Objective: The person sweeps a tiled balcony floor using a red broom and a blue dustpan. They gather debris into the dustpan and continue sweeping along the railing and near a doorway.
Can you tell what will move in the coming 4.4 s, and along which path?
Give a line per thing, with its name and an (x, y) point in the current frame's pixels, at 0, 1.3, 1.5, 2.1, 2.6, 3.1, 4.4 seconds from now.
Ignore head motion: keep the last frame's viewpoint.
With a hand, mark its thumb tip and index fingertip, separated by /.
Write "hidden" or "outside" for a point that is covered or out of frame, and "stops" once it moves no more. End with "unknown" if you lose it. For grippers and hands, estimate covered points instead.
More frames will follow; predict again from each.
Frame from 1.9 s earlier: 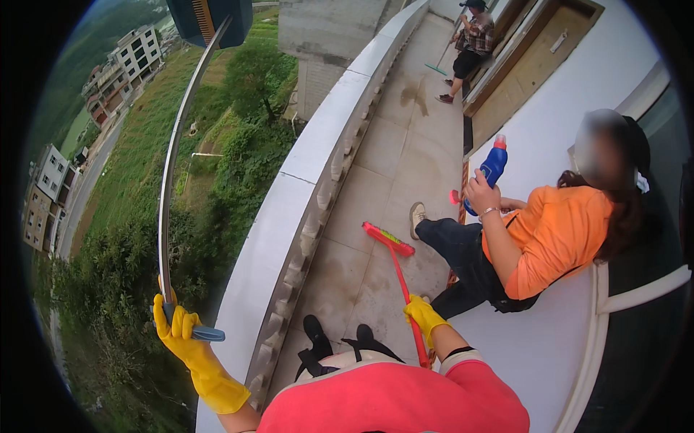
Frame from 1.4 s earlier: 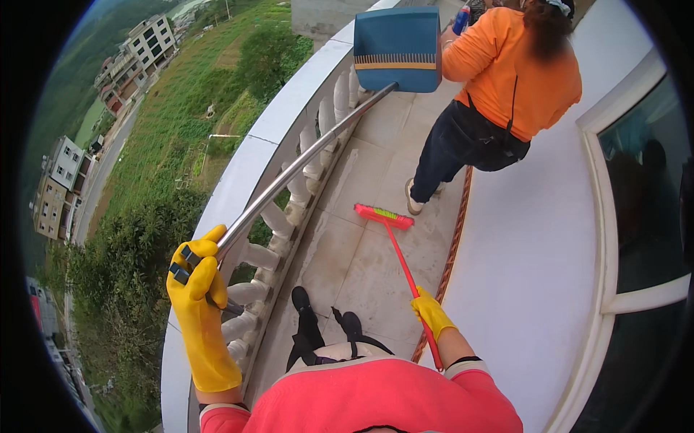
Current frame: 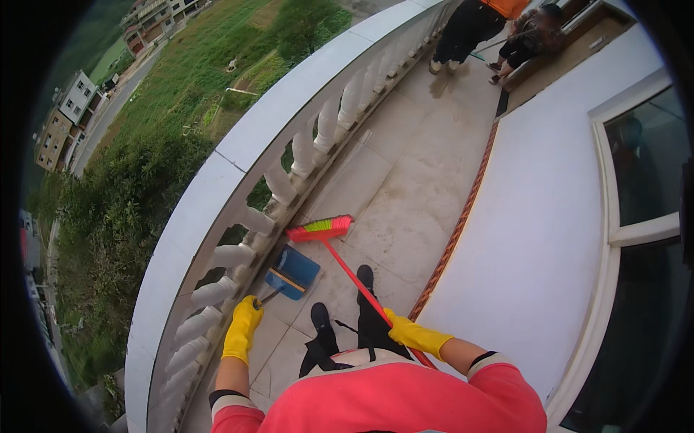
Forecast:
red broom: (324, 237) (402, 208) (364, 256) (345, 278) (453, 257) (435, 230) (488, 100)
blue long-handled dustpan: (290, 277) (302, 282) (302, 288) (289, 306) (325, 299) (347, 234) (418, 122)
left hand: (261, 310)/(255, 303) (260, 321)/(257, 316) (265, 313)/(263, 308) (257, 328)/(252, 318) (281, 320)/(275, 311) (308, 249)/(302, 242) (403, 125)/(396, 123)
right hand: (392, 334)/(386, 310) (412, 293)/(417, 291) (395, 362)/(399, 339) (402, 386)/(407, 363) (442, 327)/(446, 320) (447, 312)/(446, 297) (510, 152)/(510, 150)

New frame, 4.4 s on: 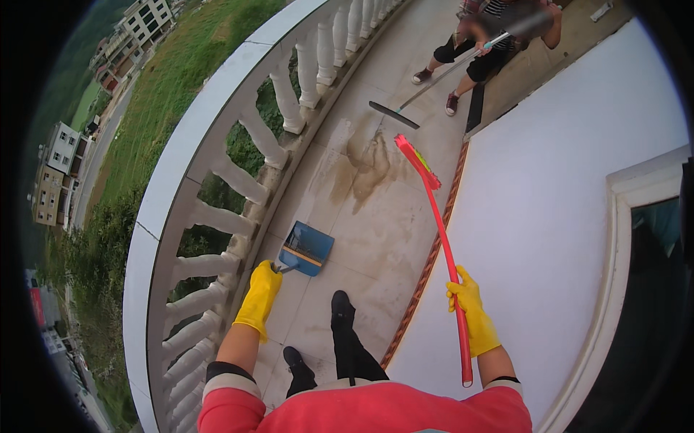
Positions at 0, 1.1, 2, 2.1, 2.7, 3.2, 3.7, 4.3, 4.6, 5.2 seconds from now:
red broom: (424, 176) (304, 236) (322, 234) (309, 265) (341, 304) (371, 351) (356, 355) (371, 351) (386, 340) (407, 269)
blue long-handled dustpan: (305, 252) (294, 259) (282, 288) (284, 292) (273, 313) (146, 365) hidden hidden (273, 402) (273, 397)
left hand: (279, 273)/(273, 267) (287, 278)/(284, 272) (262, 313)/(260, 309) (264, 313)/(263, 309) (250, 350)/(245, 341) (143, 420)/(141, 410) (140, 383)/(131, 363) (160, 420)/(143, 410) outside outside
right hand: (449, 285)/(458, 266) (403, 332)/(395, 314) (394, 339)/(392, 312) (378, 370)/(380, 344) (389, 423)/(399, 400) (393, 403)/(396, 397) (385, 408)/(387, 399) (387, 415)/(388, 406) (402, 413)/(410, 396) (416, 343)/(421, 331)

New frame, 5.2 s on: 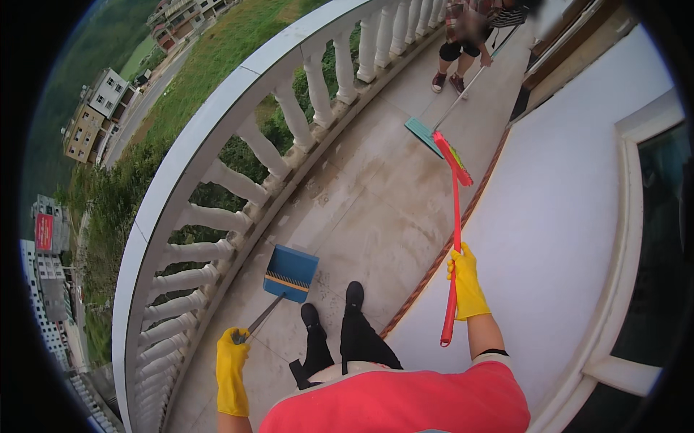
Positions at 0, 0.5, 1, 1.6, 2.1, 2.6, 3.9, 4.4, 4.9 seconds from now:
red broom: (454, 170) (434, 192) (297, 274) (279, 252) (334, 171) (291, 268) (258, 270) (203, 363) (303, 346)
blue long-handled dustpan: (290, 277) (270, 317) (251, 339) (254, 332) (260, 319) (252, 328) (214, 356) (212, 361) (211, 370)
left hand: (247, 348)/(243, 333) (237, 371)/(237, 363) (237, 358)/(235, 352) (235, 359)/(234, 353) (236, 377)/(236, 372) (237, 366)/(236, 359) (196, 396)/(194, 389) (194, 388)/(193, 383) (189, 390)/(189, 386)
right hand: (453, 250)/(457, 243) (415, 250)/(425, 240) (349, 358)/(354, 336) (347, 369)/(356, 344) (328, 221)/(336, 215) (335, 376)/(339, 356) (282, 355)/(289, 340) outside/(261, 432) (314, 403)/(330, 389)

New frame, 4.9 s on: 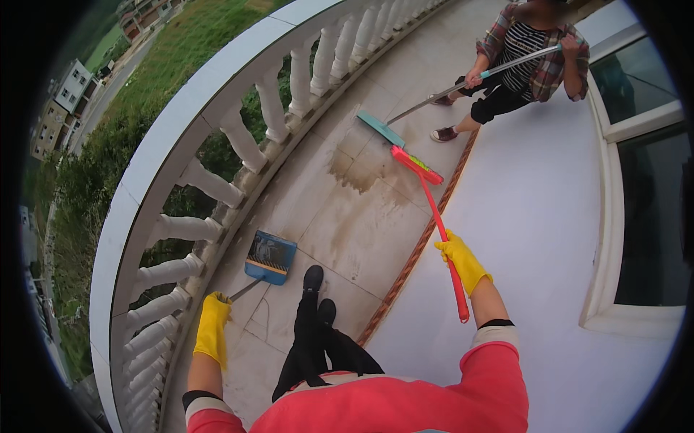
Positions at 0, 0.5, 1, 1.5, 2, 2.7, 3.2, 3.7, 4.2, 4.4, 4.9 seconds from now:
red broom: (420, 173) (325, 256) (300, 226) (247, 282) (211, 333) (312, 381) (300, 375) (289, 379) (312, 368) (316, 369) (351, 267)
blue long-handled dustpan: (270, 262) (268, 269) (232, 297) (200, 333) (200, 343) hidden hidden hidden outside (236, 415) (211, 371)
left hand: (228, 311)/(229, 303) (238, 300)/(233, 290) (205, 338)/(206, 332) (189, 370)/(189, 363) (188, 370)/(187, 366) (122, 431)/(119, 423) (115, 407)/(111, 404) (108, 407)/(104, 402) outside outside/(186, 426) (199, 405)/(195, 399)
right hand: (435, 249)/(443, 231) (362, 370)/(368, 343) (355, 328)/(367, 302) (311, 382)/(312, 353) outside/(312, 417) outside/(335, 421) (316, 414)/(318, 406) (302, 429)/(306, 419) outside/(335, 422) outside/(341, 425) (358, 354)/(371, 340)

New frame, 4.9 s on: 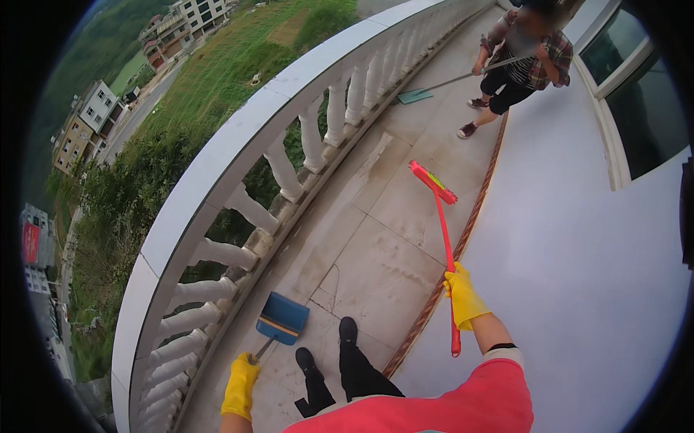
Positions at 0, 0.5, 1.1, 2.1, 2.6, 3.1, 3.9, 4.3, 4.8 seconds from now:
red broom: (435, 189) (400, 161) (294, 284) (380, 301) (282, 378) (257, 349) (199, 420) (217, 409) (309, 413)
blue long-handled dustpan: (281, 322) (278, 315) (257, 334) (253, 372) (256, 372) (240, 379) (212, 414) (216, 413) (215, 431)
left hand: (256, 366)/(253, 359) (237, 371)/(236, 366) (235, 350)/(235, 344) (229, 393)/(228, 389) (224, 388)/(223, 385) (211, 413)/(211, 408) outside outside outside
right hand: (446, 274)/(454, 263) (394, 202)/(391, 206) (353, 389)/(354, 368) (379, 352)/(385, 349) outside (318, 432)/(328, 412) outside outside outside

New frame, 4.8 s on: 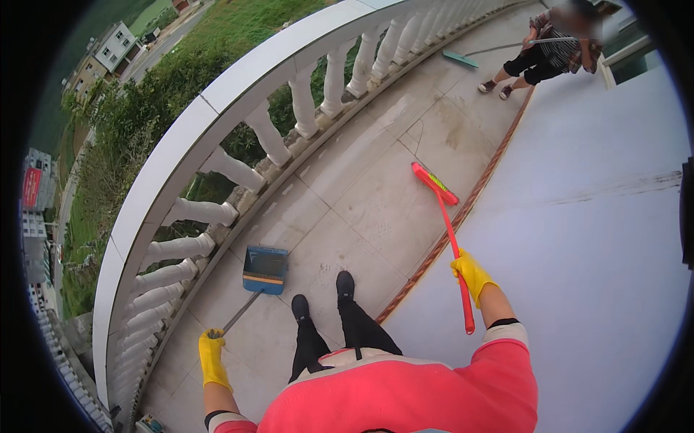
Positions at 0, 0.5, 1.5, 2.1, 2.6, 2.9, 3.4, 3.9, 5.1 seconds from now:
red broom: (437, 189) (363, 206) (219, 287) (268, 300) (161, 369) (147, 360) (194, 319) (157, 374) (251, 394)
blue long-handled dustpan: (265, 274) (234, 304) (209, 328) (190, 360) (173, 362) (169, 367) (169, 368) (171, 371) (94, 395)
left hand: (223, 340)/(220, 330) (199, 351)/(195, 340) (189, 374)/(188, 367) (172, 398)/(168, 391) (161, 387)/(161, 383) (158, 395)/(158, 390) (160, 403)/(158, 398) (159, 400)/(158, 397) (113, 415)/(111, 408)
right hand: (455, 265)/(454, 254) (372, 282)/(379, 272) (301, 389)/(305, 363) (303, 370)/(311, 352) (207, 426)/(209, 409) outside/(205, 421) (221, 367)/(224, 361) (205, 425)/(201, 408) outside

